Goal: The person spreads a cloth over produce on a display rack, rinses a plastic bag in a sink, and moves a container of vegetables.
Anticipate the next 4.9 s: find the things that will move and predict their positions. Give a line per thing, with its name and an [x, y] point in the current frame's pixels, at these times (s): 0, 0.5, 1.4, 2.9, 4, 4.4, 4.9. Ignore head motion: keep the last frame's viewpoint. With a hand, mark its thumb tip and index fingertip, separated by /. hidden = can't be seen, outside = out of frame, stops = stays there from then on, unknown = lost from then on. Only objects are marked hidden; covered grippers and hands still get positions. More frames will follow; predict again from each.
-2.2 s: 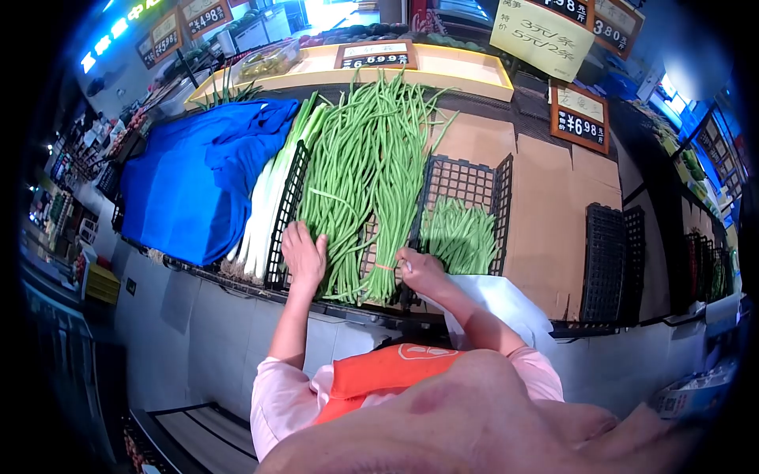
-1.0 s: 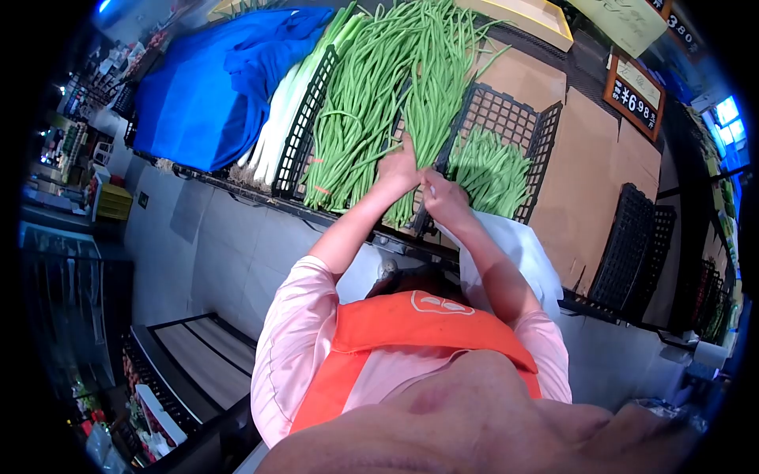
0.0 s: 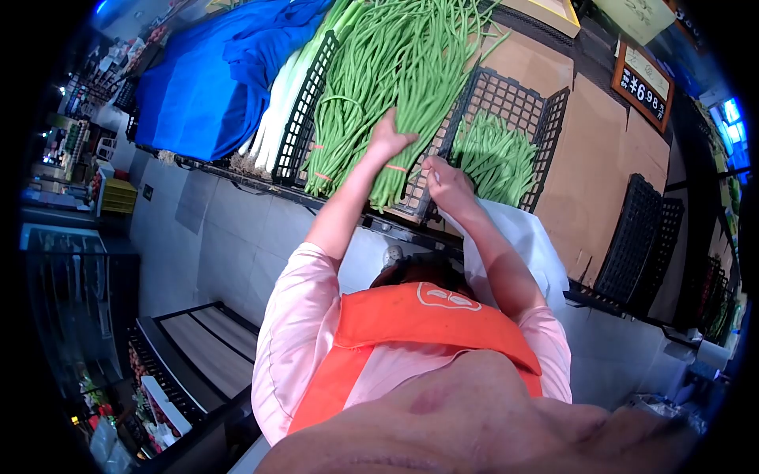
blue cloth: [216, 81] [216, 81] [216, 81] [216, 81] [193, 72] [226, 94] [240, 86]
white cloth-like plastic bag: [524, 246] [517, 246] [507, 252] [499, 248] [512, 248] [510, 256] [376, 220]
banded bundle of long green beans: [425, 90] [424, 89] [435, 95] [436, 85] outside stops
left hand: [415, 136]/[397, 108] [398, 103]/[404, 102] [412, 112]/[414, 114] [414, 128]/[423, 98] [298, 125]/[323, 113] [275, 74]/[282, 66] [296, 32]/[305, 28]
right hand: [431, 171]/[428, 165] [415, 168]/[426, 186] [406, 168]/[405, 170] [414, 176]/[412, 173] [416, 169]/[412, 170] [416, 200]/[413, 193] [309, 156]/[336, 143]

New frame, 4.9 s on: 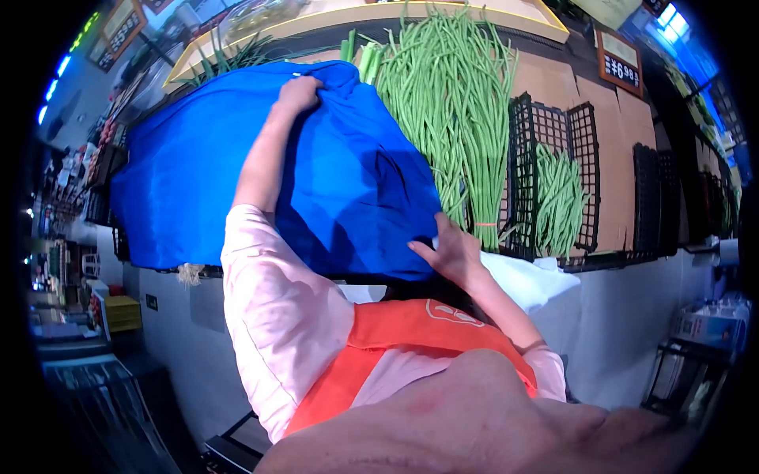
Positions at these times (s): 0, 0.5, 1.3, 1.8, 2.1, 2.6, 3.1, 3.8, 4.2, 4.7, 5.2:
blue cloth: [291, 178] [356, 173] [455, 172] [532, 170] [440, 138] [460, 161] [427, 149] [391, 133] [377, 114] [591, 175] [591, 175]
white cloth-like plastic bag: [522, 282] [542, 286] [567, 291] [582, 297] [554, 299] [586, 277] [598, 277] [605, 125] [600, 106] [609, 168] [682, 250]

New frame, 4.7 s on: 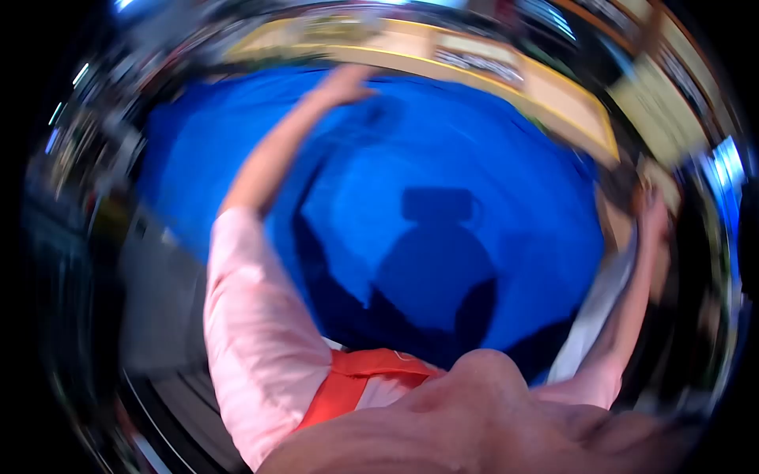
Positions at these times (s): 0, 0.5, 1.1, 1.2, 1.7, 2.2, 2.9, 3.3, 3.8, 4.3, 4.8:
white cloth-like plastic bag: [593, 314] [621, 427] outside outside outside [647, 469] [669, 450] [690, 413] hidden hidden hidden
left hand: [380, 94]/[383, 75] [591, 323]/[627, 298] outside [567, 469]/[570, 467] outside [643, 471]/[655, 460] [669, 450]/[669, 448] [687, 418]/[688, 414] unknown

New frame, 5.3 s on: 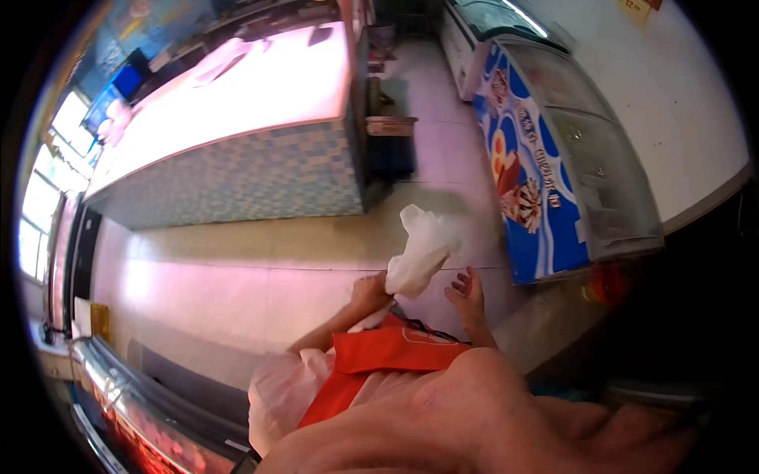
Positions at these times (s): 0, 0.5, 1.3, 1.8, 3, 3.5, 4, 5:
white cloth-like plastic bag: [421, 251] [498, 122] [477, 39] [435, 7] outside outside outside outside
left hand: [396, 290]/[391, 280] [504, 130]/[501, 117] [478, 43]/[476, 44] [440, 9]/[435, 11] outside outside outside outside
right hand: [445, 289]/[464, 266] [497, 133]/[503, 120] [478, 38]/[476, 37] [447, 7]/[443, 7] outside outside outside outside

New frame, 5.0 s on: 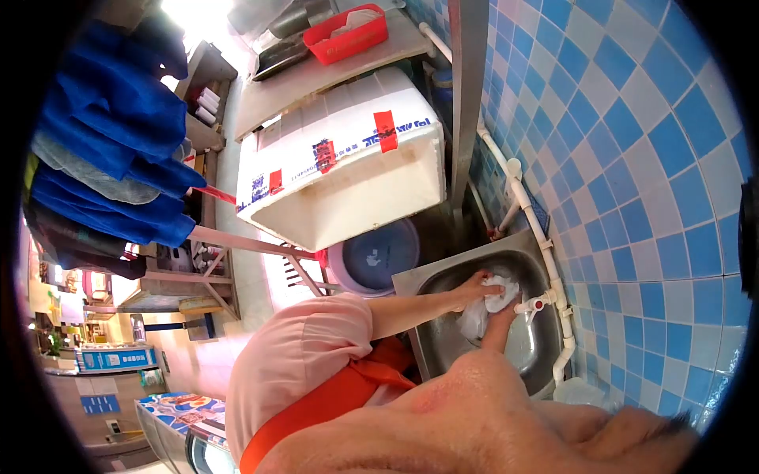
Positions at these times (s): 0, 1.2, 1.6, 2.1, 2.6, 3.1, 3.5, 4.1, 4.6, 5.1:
white cloth-like plastic bag: [489, 301] [515, 323] [502, 309] [516, 329] [501, 314] [505, 301] [515, 305] [516, 317] [508, 305] [504, 315]
left hand: [501, 295]/[500, 281] [519, 294]/[519, 294] [512, 298]/[516, 287] [512, 319]/[521, 305] [514, 302]/[510, 294] [513, 289]/[510, 290] [517, 298]/[524, 284] [528, 295]/[530, 293] [514, 290]/[504, 282] [513, 290]/[509, 291]
right hand: [521, 286]/[510, 277] [539, 326]/[526, 310] [521, 302]/[517, 294] [537, 336]/[535, 317] [511, 303]/[508, 304] [508, 292]/[509, 293] [536, 304]/[522, 291] [538, 314]/[530, 303] [523, 311]/[521, 306] [525, 313]/[519, 307]

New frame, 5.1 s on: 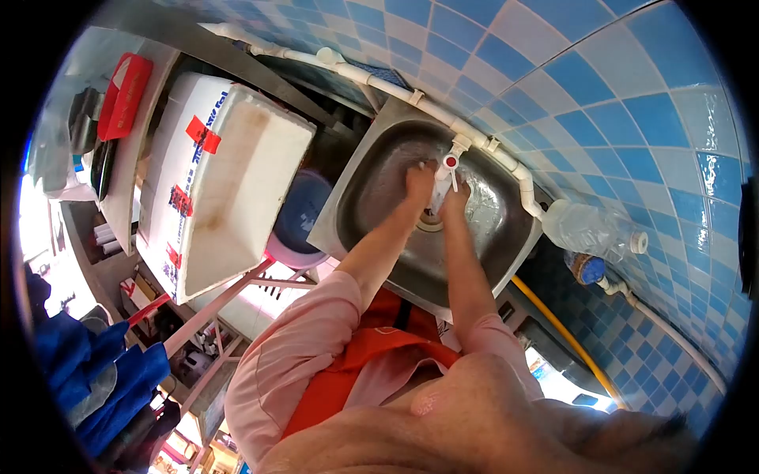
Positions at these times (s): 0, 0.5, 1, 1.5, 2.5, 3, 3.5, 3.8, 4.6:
white cloth-like plastic bag: [440, 187] [435, 182] [435, 193] [435, 183] [417, 214] [497, 236] [503, 219] [484, 240] [506, 240]
white faucet handle with red cap: [452, 167] [452, 167] [452, 167] [452, 167] [446, 169] [445, 180] [445, 180] [447, 177] [432, 244]
left hand: [428, 159]/[428, 162] [427, 165]/[422, 162] [430, 170]/[428, 166] [439, 161]/[442, 159] [430, 203]/[421, 187] [494, 284]/[515, 264] [506, 236]/[497, 232] [470, 186]/[466, 191] [518, 313]/[516, 308]
right hand: [458, 171]/[450, 168] [459, 168]/[454, 168] [451, 168]/[444, 168] [461, 167]/[459, 157] [449, 187]/[456, 164] [511, 252]/[501, 237] [517, 269]/[506, 252] [501, 237]/[487, 216] [528, 275]/[517, 259]

